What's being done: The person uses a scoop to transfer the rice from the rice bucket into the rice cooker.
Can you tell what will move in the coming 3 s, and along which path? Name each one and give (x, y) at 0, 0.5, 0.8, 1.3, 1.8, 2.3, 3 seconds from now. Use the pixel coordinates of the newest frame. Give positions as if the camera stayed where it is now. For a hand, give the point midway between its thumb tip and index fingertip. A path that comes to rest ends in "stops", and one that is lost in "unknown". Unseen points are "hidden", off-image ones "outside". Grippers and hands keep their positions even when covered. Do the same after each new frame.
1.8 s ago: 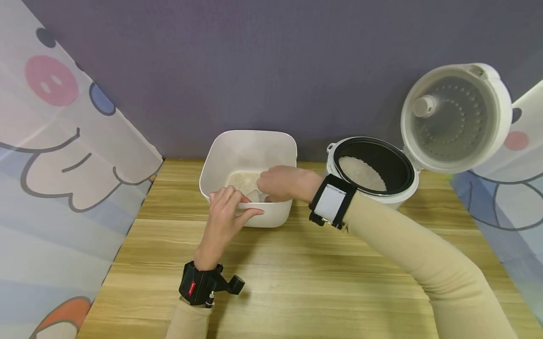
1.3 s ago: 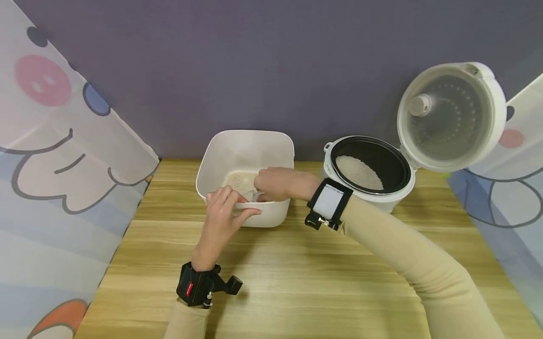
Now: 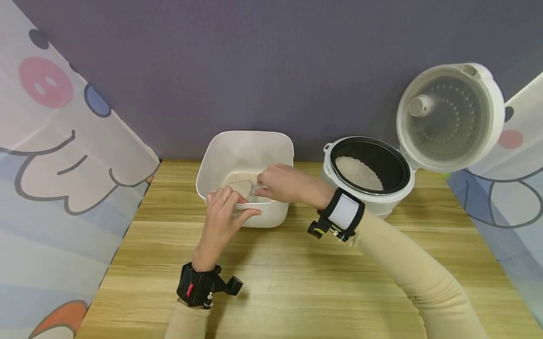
clear plastic rice scoop: (246, 190) (244, 189) (244, 187) (244, 185) (249, 178) (258, 171) (312, 159)
right hand: (261, 196) (259, 193) (258, 188) (259, 187) (265, 183) (279, 176) (339, 168)

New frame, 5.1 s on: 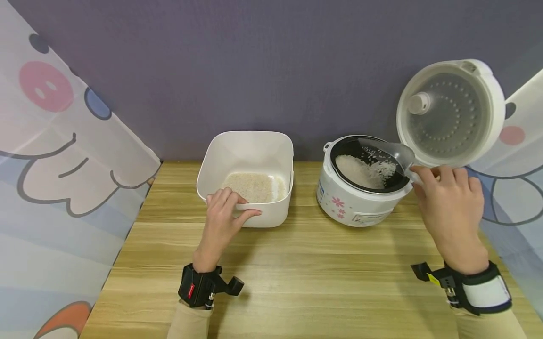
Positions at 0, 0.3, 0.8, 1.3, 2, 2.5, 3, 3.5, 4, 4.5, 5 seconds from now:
clear plastic rice scoop: (395, 156) (395, 155) (394, 159) (382, 150) (305, 158) (294, 157) (278, 159) (268, 163) (263, 174) (251, 183) (250, 189)
right hand: (425, 172) (425, 171) (422, 170) (415, 164) (332, 168) (316, 164) (296, 158) (283, 161) (272, 170) (261, 180) (258, 188)

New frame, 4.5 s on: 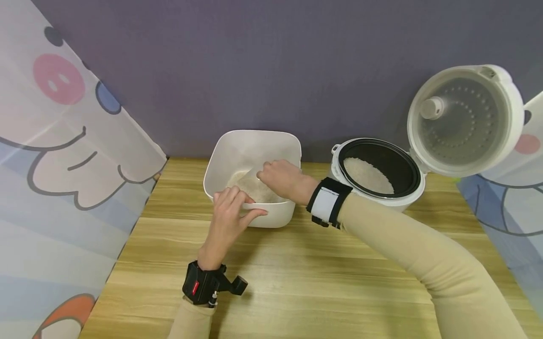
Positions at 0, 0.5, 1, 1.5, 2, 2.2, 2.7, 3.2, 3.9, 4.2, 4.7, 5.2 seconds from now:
clear plastic rice scoop: (258, 183) (257, 188) (256, 193) (258, 194) (257, 194) (256, 194) (255, 192) (254, 190) (253, 186) (252, 180) (253, 176) (253, 173)
right hand: (268, 180) (265, 188) (263, 200) (262, 198) (261, 198) (260, 199) (266, 198) (265, 197) (265, 190) (266, 185) (266, 182) (267, 180)

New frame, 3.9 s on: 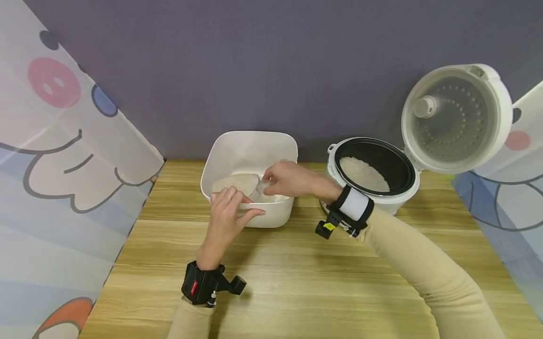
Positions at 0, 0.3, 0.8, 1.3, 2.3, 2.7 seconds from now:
clear plastic rice scoop: (250, 186) (249, 180) (250, 176) (250, 173) (258, 167) (275, 164)
right hand: (263, 190) (263, 185) (263, 182) (264, 180) (275, 173) (293, 171)

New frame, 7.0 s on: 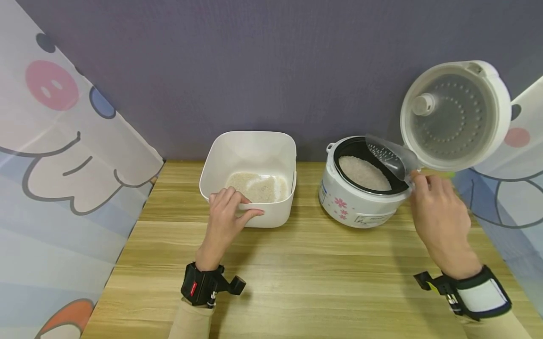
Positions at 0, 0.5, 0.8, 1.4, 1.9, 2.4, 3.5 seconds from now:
clear plastic rice scoop: (400, 159) (403, 157) (382, 158) (334, 162) (302, 159) (274, 160) (264, 174)
right hand: (425, 179) (428, 179) (408, 181) (362, 181) (328, 173) (297, 165) (277, 167)

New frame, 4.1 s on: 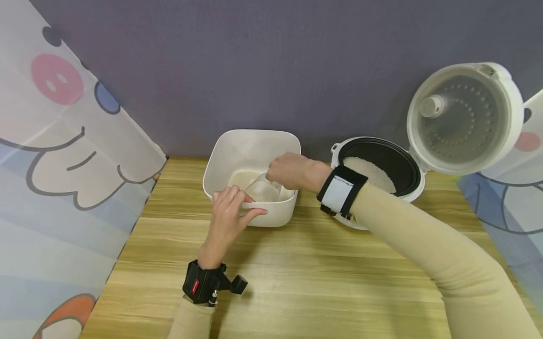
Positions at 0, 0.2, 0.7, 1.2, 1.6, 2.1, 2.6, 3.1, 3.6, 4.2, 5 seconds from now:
clear plastic rice scoop: (265, 186) (261, 190) (257, 194) (256, 194) (254, 190) (251, 186) (251, 181) (251, 178) (253, 175) (257, 172) (290, 166)
right hand: (281, 182) (280, 192) (269, 202) (263, 201) (262, 193) (262, 188) (262, 185) (262, 180) (265, 179) (274, 176) (314, 173)

